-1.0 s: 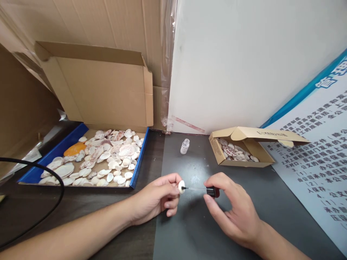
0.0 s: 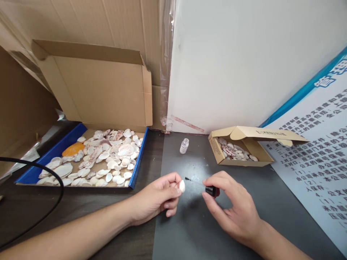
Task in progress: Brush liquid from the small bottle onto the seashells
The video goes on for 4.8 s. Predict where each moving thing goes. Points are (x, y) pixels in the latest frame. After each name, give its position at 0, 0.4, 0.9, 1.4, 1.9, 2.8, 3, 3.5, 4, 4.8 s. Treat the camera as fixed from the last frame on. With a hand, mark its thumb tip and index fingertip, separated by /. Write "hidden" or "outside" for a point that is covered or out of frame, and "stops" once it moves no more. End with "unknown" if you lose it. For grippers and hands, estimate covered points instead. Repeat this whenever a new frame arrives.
black bottle cap with brush: (207, 188) (205, 195) (207, 192) (205, 189) (209, 194) (208, 193) (209, 191) (206, 194) (208, 198) (207, 197)
left hand: (187, 189)/(179, 189) (190, 191)/(179, 189) (189, 191)/(179, 190) (187, 192)/(179, 192) (184, 195)/(178, 192) (184, 194)/(178, 191) stops
right hand: (207, 192)/(203, 188) (204, 196)/(200, 191) (206, 195)/(201, 190) (205, 193)/(200, 188) (208, 196)/(202, 191) (206, 196)/(202, 192) (207, 195)/(203, 193) (205, 197)/(202, 193) (205, 200)/(201, 198) (205, 198)/(202, 199)

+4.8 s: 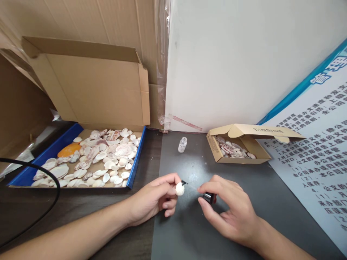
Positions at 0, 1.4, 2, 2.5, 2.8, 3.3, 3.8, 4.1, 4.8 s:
small white seashell: (180, 189) (186, 199) (186, 199) (180, 186) (179, 185) (178, 184) stops
black bottle cap with brush: (205, 196) (197, 192) (195, 192) (201, 193) (204, 191) (207, 189) (205, 188) (207, 188) (205, 194)
left hand: (179, 194)/(176, 190) (190, 202)/(183, 206) (189, 203)/(183, 206) (181, 191)/(177, 189) (179, 190)/(175, 189) (179, 185)/(175, 188) (175, 181)/(173, 185) (176, 183)/(173, 186) (176, 180)/(174, 186)
right hand: (203, 196)/(200, 197) (193, 193)/(189, 191) (193, 193)/(188, 191) (201, 196)/(197, 191) (203, 194)/(201, 192) (204, 193)/(202, 190) (203, 192)/(201, 191) (204, 192)/(202, 192) (203, 197)/(199, 197)

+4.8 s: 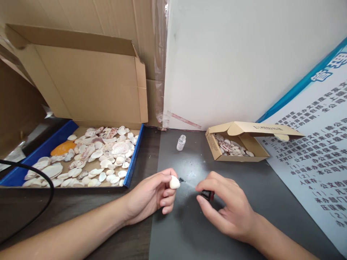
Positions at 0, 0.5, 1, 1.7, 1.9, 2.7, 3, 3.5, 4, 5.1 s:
small white seashell: (175, 183) (174, 183) (173, 187) (178, 186) (178, 186) (177, 189) (178, 190) (177, 187) (175, 181) (175, 182)
black bottle cap with brush: (204, 193) (205, 199) (203, 202) (208, 200) (207, 200) (206, 197) (205, 195) (206, 193) (206, 187) (205, 189)
left hand: (175, 179)/(173, 184) (175, 178)/(174, 185) (175, 182)/(173, 188) (177, 175)/(176, 188) (176, 175)/(176, 188) (180, 189)/(174, 188) (183, 188)/(174, 188) (181, 185)/(175, 188) (178, 184)/(175, 186) (180, 188)/(175, 187)
right hand: (202, 196)/(198, 196) (203, 202)/(198, 201) (203, 204)/(197, 203) (208, 203)/(201, 202) (206, 201)/(200, 200) (206, 200)/(199, 199) (204, 196)/(197, 195) (204, 196)/(199, 195) (204, 191)/(206, 190) (201, 192)/(201, 191)

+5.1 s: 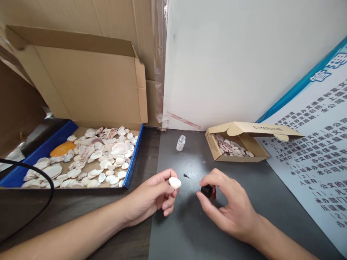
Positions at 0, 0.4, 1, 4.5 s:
small white seashell: (175, 183) (176, 182) (172, 192) (175, 195)
black bottle cap with brush: (204, 189) (205, 194) (196, 185) (184, 195)
left hand: (180, 189)/(175, 187) (180, 187)/(176, 187) (179, 189)/(176, 195) (193, 204)/(186, 197)
right hand: (201, 193)/(201, 192) (202, 194)/(201, 192) (197, 187)/(194, 187) (198, 195)/(202, 194)

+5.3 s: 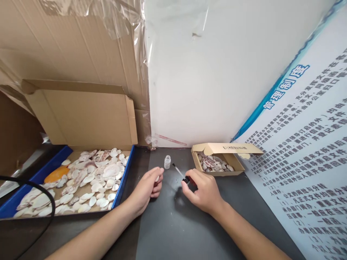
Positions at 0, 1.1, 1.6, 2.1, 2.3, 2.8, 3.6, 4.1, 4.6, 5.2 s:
small white seashell: (158, 178) (156, 195) (151, 193) hidden hidden hidden hidden hidden hidden hidden
black bottle cap with brush: (185, 178) (174, 207) (186, 195) (197, 181) (203, 176) (199, 181) (193, 182) (191, 183) (191, 185) (192, 181)
small clear bottle: (167, 162) (167, 162) (167, 162) (167, 163) (173, 175) (175, 190) (173, 192) (173, 191) (173, 191) (173, 194)
left hand: (165, 170)/(158, 179) (164, 196)/(162, 194) (157, 194)/(154, 197) (169, 166)/(168, 162) (174, 177)/(172, 179) (176, 192)/(172, 192) (176, 191)/(171, 191) (173, 190)/(170, 190) (176, 191)/(171, 190) (181, 197)/(176, 198)
right hand: (185, 180)/(186, 183) (171, 211)/(178, 217) (182, 194)/(181, 200) (196, 183)/(196, 177) (202, 179)/(201, 173) (199, 184)/(194, 178) (192, 185)/(191, 178) (190, 186)/(191, 181) (190, 188)/(191, 182) (193, 187)/(189, 177)

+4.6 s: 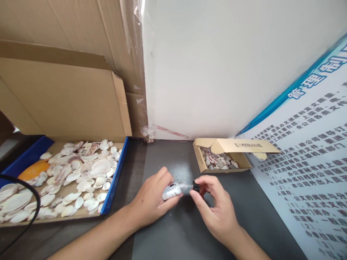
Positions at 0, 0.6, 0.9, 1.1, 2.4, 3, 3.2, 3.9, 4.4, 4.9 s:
black bottle cap with brush: (195, 188) (196, 183) (196, 182) (197, 182) (203, 185) (196, 189) (197, 187) (199, 184) (196, 180) (198, 181)
small clear bottle: (172, 191) (173, 196) (175, 199) (174, 200) (175, 191) (174, 196) (173, 195) (173, 190) (174, 189) (179, 196)
left hand: (177, 192)/(170, 191) (183, 202)/(176, 201) (180, 207)/(175, 201) (178, 203)/(174, 201) (171, 196)/(176, 193) (173, 199)/(175, 196) (173, 197)/(177, 192) (174, 191)/(174, 189) (176, 191)/(175, 186) (181, 197)/(182, 199)
right hand: (194, 191)/(195, 185) (197, 189)/(193, 179) (197, 189)/(194, 180) (198, 188)/(194, 179) (203, 189)/(202, 180) (197, 194)/(193, 186) (198, 192)/(194, 183) (197, 184)/(196, 182) (196, 182)/(193, 177) (198, 183)/(192, 176)

